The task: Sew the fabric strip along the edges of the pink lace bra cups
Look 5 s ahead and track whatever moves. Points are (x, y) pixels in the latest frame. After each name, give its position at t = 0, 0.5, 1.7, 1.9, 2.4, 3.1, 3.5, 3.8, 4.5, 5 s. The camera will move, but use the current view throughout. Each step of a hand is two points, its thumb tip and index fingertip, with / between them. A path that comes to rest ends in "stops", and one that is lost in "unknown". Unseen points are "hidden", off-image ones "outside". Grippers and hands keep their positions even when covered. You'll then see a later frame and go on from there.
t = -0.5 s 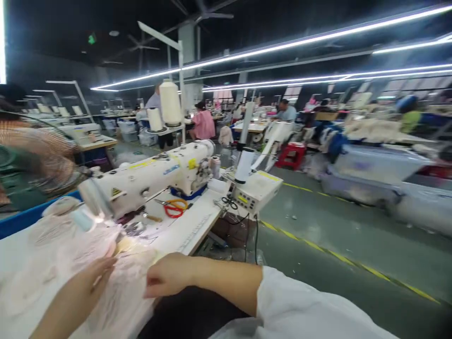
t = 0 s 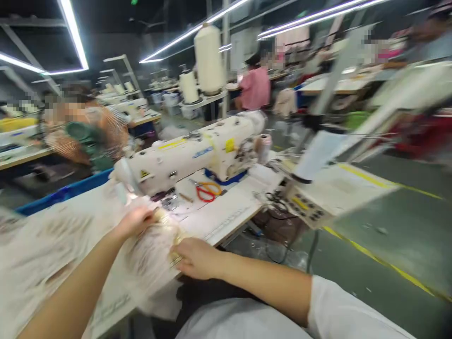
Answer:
pink lace bra: (150, 252) (161, 255) (180, 252) (181, 253) (182, 255) (182, 256) (181, 255) (180, 253) (175, 243) (172, 237)
left hand: (155, 220)/(149, 225) (154, 220)/(149, 225) (155, 229)/(161, 221) (156, 224)/(160, 218) (166, 226)/(165, 222) (168, 229)/(166, 221) (168, 230)/(167, 219) (167, 229)/(166, 217) (157, 228)/(156, 224) (153, 245)/(150, 217)
right hand: (176, 271)/(171, 257) (168, 271)/(161, 252) (174, 234)/(172, 225) (175, 233)/(172, 225) (175, 233)/(172, 226) (174, 232)/(173, 225) (174, 230)/(172, 224) (173, 229)/(171, 223) (181, 231)/(176, 228) (180, 231)/(176, 229)

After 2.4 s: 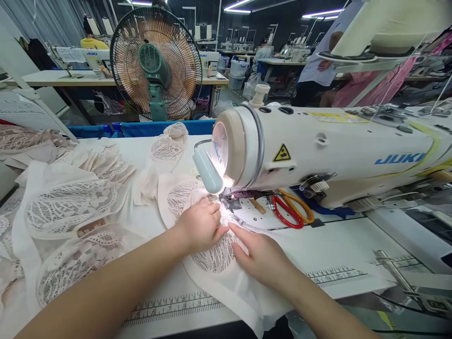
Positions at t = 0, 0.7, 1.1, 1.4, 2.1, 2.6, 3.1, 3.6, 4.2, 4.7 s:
pink lace bra: (213, 254) (213, 254) (211, 252) (210, 248) (210, 234) (213, 226) (212, 215) (211, 206) (213, 200) (207, 201)
left hand: (227, 228)/(220, 216) (228, 232)/(223, 215) (227, 233)/(223, 213) (224, 229)/(223, 210) (212, 221)/(208, 212) (201, 242)/(203, 199) (197, 227)/(200, 192) (197, 212)/(198, 189) (196, 207)/(194, 190) (230, 249)/(229, 226)
right hand: (236, 243)/(227, 226) (237, 242)/(229, 225) (236, 239)/(229, 223) (235, 236)/(228, 221) (249, 247)/(234, 233) (245, 244)/(234, 235) (245, 238)/(230, 221) (254, 249)/(228, 212) (240, 246)/(236, 247) (250, 255)/(242, 254)

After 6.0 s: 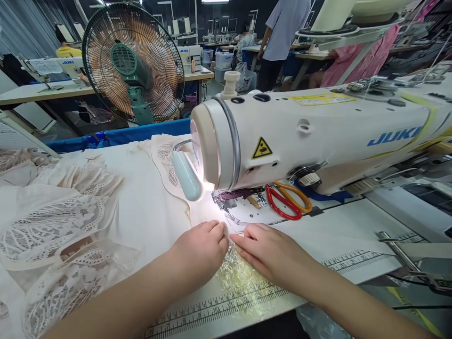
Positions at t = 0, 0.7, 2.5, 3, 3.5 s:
pink lace bra: (191, 202) (171, 172) (175, 181) stops
pink lace bra: (51, 254) (51, 254) (42, 295) (53, 311) outside
left hand: (219, 251)/(225, 238) (214, 230)/(220, 220) (11, 306)/outside (22, 338)/(11, 327) outside
right hand: (244, 250)/(235, 244) (230, 238)/(224, 216) outside/(237, 338) unknown

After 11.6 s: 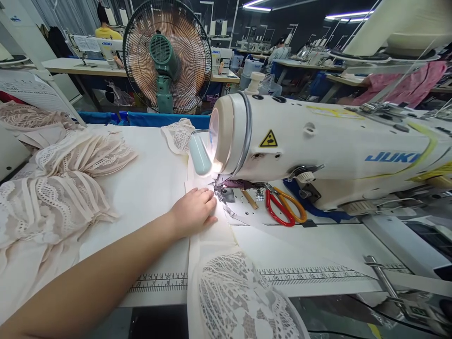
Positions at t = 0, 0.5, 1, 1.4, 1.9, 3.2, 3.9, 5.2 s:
pink lace bra: (230, 287) (227, 284) (220, 270) (211, 255) (206, 250) (199, 245) (188, 238) (191, 268)
left hand: (215, 218)/(214, 203) (216, 231)/(216, 222) (216, 226)/(215, 224) (218, 219)/(215, 219) (221, 227)/(220, 214) (220, 217)/(215, 201) (209, 216)/(213, 196) (216, 251)/(221, 234)

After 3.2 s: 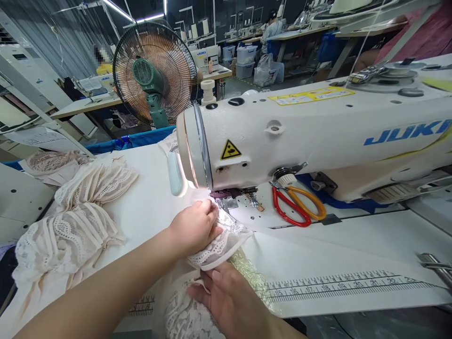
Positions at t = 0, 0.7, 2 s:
pink lace bra: (198, 264) (187, 257) (197, 288)
left hand: (221, 228)/(217, 210) (210, 228)/(213, 205) (220, 267)/(224, 247)
right hand: (215, 270)/(200, 246) (224, 272)/(204, 245) (233, 240)/(234, 248)

